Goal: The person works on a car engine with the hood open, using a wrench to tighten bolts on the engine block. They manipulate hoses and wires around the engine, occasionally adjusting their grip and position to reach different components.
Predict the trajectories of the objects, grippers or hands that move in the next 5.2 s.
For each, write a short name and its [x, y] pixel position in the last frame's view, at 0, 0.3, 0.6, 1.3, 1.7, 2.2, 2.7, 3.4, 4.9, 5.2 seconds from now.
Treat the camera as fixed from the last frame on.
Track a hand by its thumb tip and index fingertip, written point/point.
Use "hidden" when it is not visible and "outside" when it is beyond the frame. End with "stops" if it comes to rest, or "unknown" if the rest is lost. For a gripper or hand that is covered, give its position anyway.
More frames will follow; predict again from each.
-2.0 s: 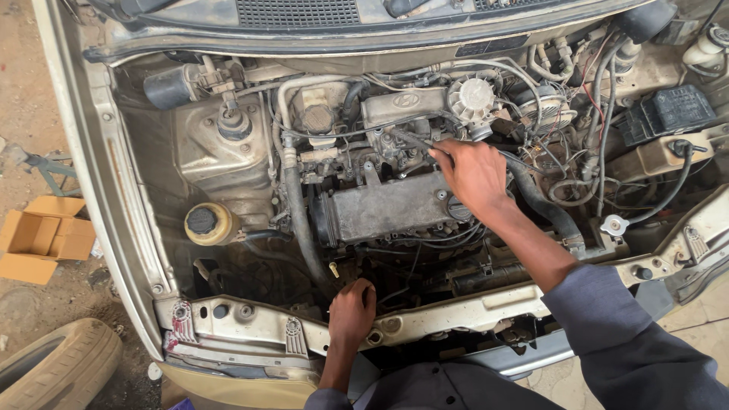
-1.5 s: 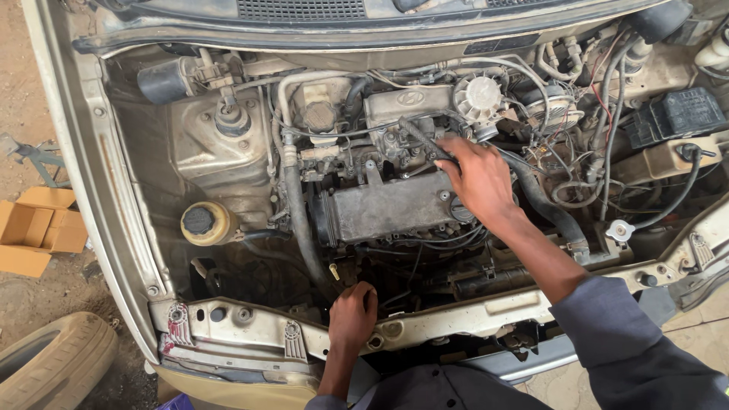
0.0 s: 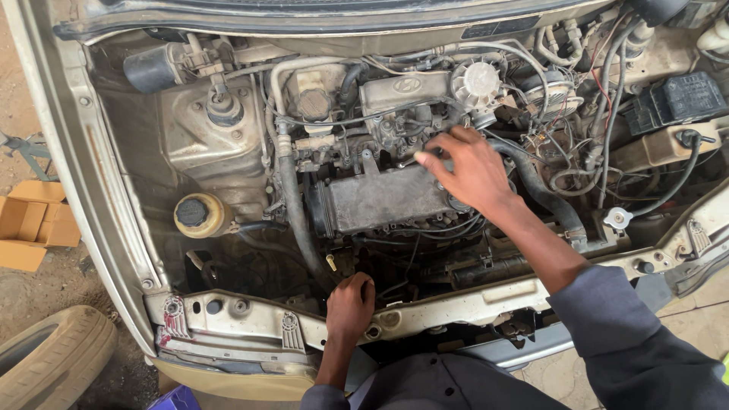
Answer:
ratchet wrench with dark handle and long extension: [447, 129] [422, 137] [429, 152] [424, 155] [437, 128] [421, 147] [432, 136] [432, 135] [443, 114] [422, 136]
left hand: [369, 282]/[368, 282] [369, 281]/[368, 280] [369, 280]/[368, 279] [369, 279]/[368, 279] [370, 281]/[368, 280] [371, 282]/[369, 281] [371, 284]/[370, 284] [371, 287]/[370, 287] [371, 270]/[369, 270] [372, 267]/[371, 266]
right hand: [427, 157]/[435, 150] [438, 154]/[433, 135] [452, 147]/[439, 134] [458, 149]/[442, 139] [440, 155]/[441, 150] [451, 148]/[440, 132] [445, 155]/[445, 136] [458, 165]/[430, 154] [435, 140]/[436, 125] [449, 135]/[430, 120]

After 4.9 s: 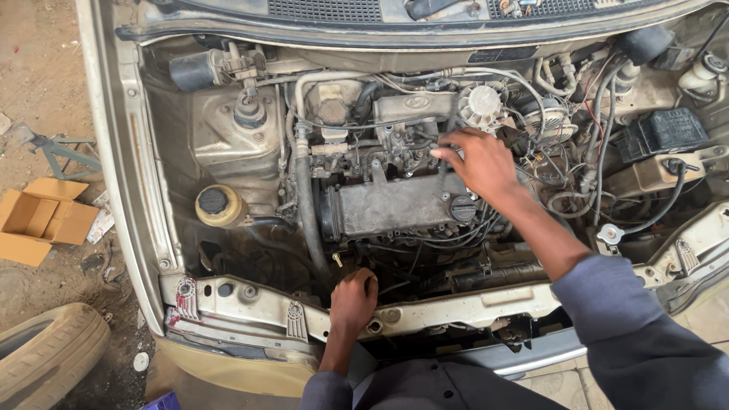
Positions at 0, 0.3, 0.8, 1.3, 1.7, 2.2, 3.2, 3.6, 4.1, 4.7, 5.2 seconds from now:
ratchet wrench with dark handle and long extension: [449, 131] [429, 150] [434, 135] [437, 126] [429, 123] [431, 133] [492, 147] [587, 214] [583, 263] [580, 268] [577, 213]
left hand: [372, 279]/[371, 278] [373, 276]/[372, 275] [378, 269]/[376, 269] [383, 264]/[380, 264] [385, 262]/[383, 261] [379, 263]/[375, 262] [346, 296]/[344, 293] [400, 251]/[394, 195] [387, 246]/[407, 195] [395, 250]/[416, 193] [394, 241]/[413, 197]
right hand: [440, 154]/[442, 141] [453, 150]/[437, 136] [439, 142]/[445, 134] [450, 137]/[453, 129] [450, 148]/[446, 136] [443, 148]/[442, 129] [508, 143]/[488, 141] [603, 215]/[588, 200] [606, 265]/[592, 249] [600, 274]/[582, 255] [591, 222]/[586, 207]

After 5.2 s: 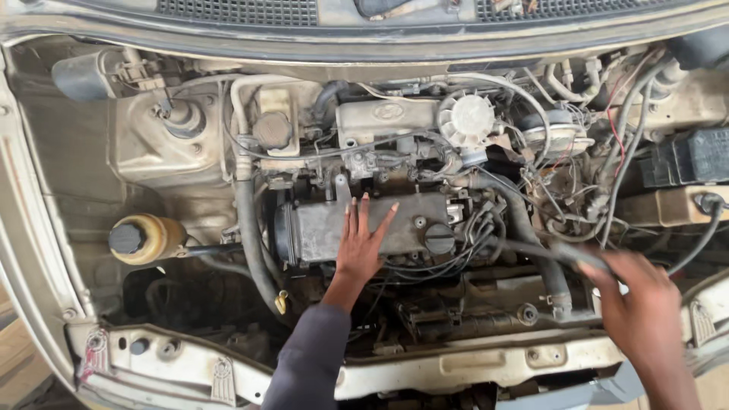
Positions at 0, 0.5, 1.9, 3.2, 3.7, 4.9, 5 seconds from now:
ratchet wrench with dark handle and long extension: [575, 255] [487, 182] [470, 159] [443, 151] [440, 159] [466, 171] [473, 169]
left hand: [371, 251]/[394, 205] [385, 299]/[368, 262] [367, 305]/[354, 275] [415, 212]/[421, 154] [430, 162]/[432, 149] [454, 184]/[442, 180] [462, 185]/[453, 178]
right hand: [591, 268]/[588, 250] [500, 192]/[503, 184] [486, 182]/[492, 172] [450, 172]/[451, 158] [447, 176]/[452, 161] [472, 150]/[541, 121] [466, 154]/[512, 141]

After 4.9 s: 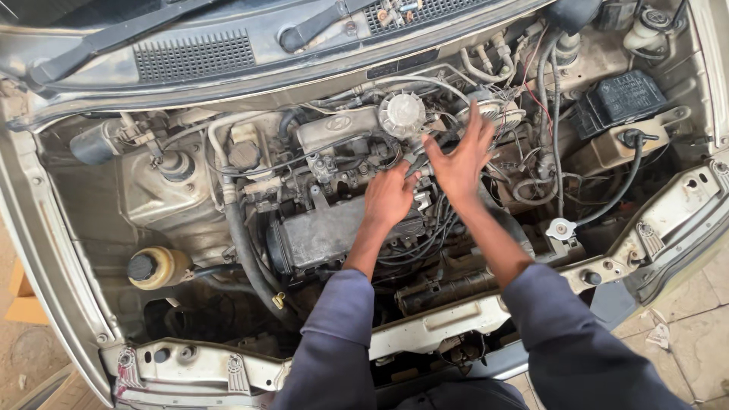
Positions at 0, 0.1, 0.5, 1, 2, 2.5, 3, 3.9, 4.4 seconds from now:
ratchet wrench with dark handle and long extension: [424, 161] [430, 158] [444, 156] [446, 161] [445, 169] [444, 168] [442, 172] [437, 166] [432, 177]
left hand: [417, 175]/[408, 174] [424, 174]/[416, 170] [419, 174]/[412, 131] [441, 159]/[445, 168] [458, 168]/[441, 161] [459, 165]/[443, 161] [459, 161]/[451, 159] [456, 154]/[437, 148] [465, 161]/[441, 161]
right hand: [423, 141]/[472, 104] [419, 147]/[460, 127] [419, 156]/[426, 154] [416, 162]/[409, 161] [409, 167]/[403, 168] [409, 173]/[401, 174] [412, 173]/[404, 174] [465, 160]/[419, 172] [468, 159]/[424, 185]

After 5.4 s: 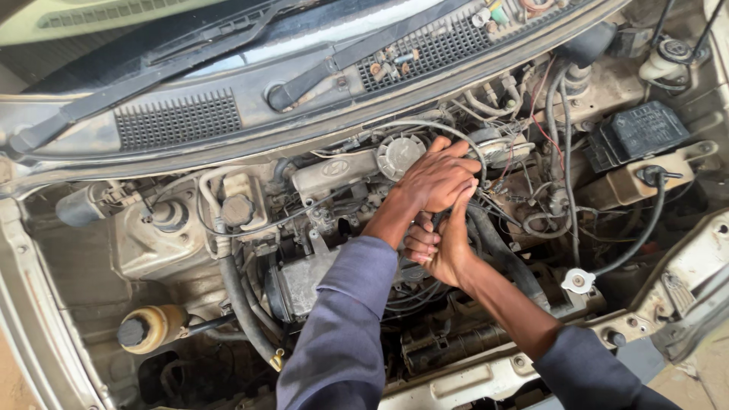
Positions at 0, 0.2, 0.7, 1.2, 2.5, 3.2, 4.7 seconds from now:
ratchet wrench with dark handle and long extension: [439, 216] [438, 215] [417, 184] [415, 195] [437, 205] [414, 203] [464, 183]
left hand: [473, 192]/[456, 191] [459, 182]/[453, 186] [396, 170]/[391, 183] [411, 208]/[404, 219] [448, 223]/[461, 203] [444, 178]/[453, 154] [496, 205]/[495, 201]
right hand: [476, 188]/[433, 227] [452, 180]/[434, 227] [415, 173]/[448, 196] [410, 177]/[421, 170] [340, 210]/[341, 180] [372, 262]/[377, 245] [336, 214]/[324, 177]

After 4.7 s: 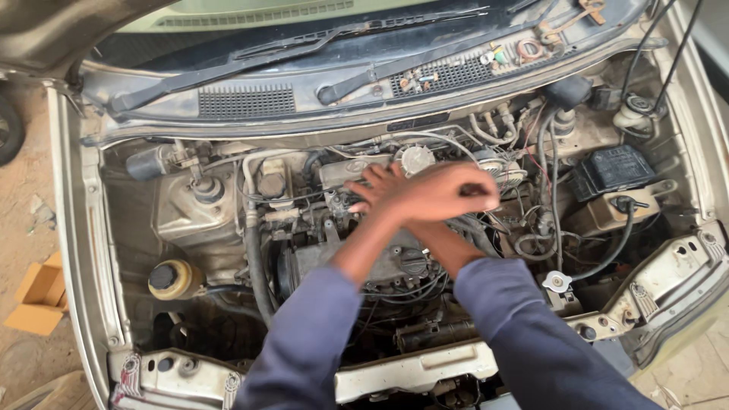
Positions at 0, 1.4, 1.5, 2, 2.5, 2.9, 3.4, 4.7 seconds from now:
ratchet wrench with dark handle and long extension: [465, 191] [440, 235] [442, 249] [437, 192] [418, 204] [401, 205] [436, 217] [412, 197]
left hand: [491, 206]/[489, 205] [448, 267]/[443, 266] [468, 277]/[465, 275] [464, 214]/[470, 208] [459, 200]/[477, 191] [420, 166]/[415, 162] [446, 241]/[439, 254] [437, 188]/[415, 189]
right hand: [350, 211]/[344, 179] [391, 169]/[390, 137] [366, 182]/[363, 151] [358, 214]/[348, 182] [353, 241]/[339, 216] [395, 253]/[391, 229] [416, 159]/[417, 138] [408, 255]/[395, 236]

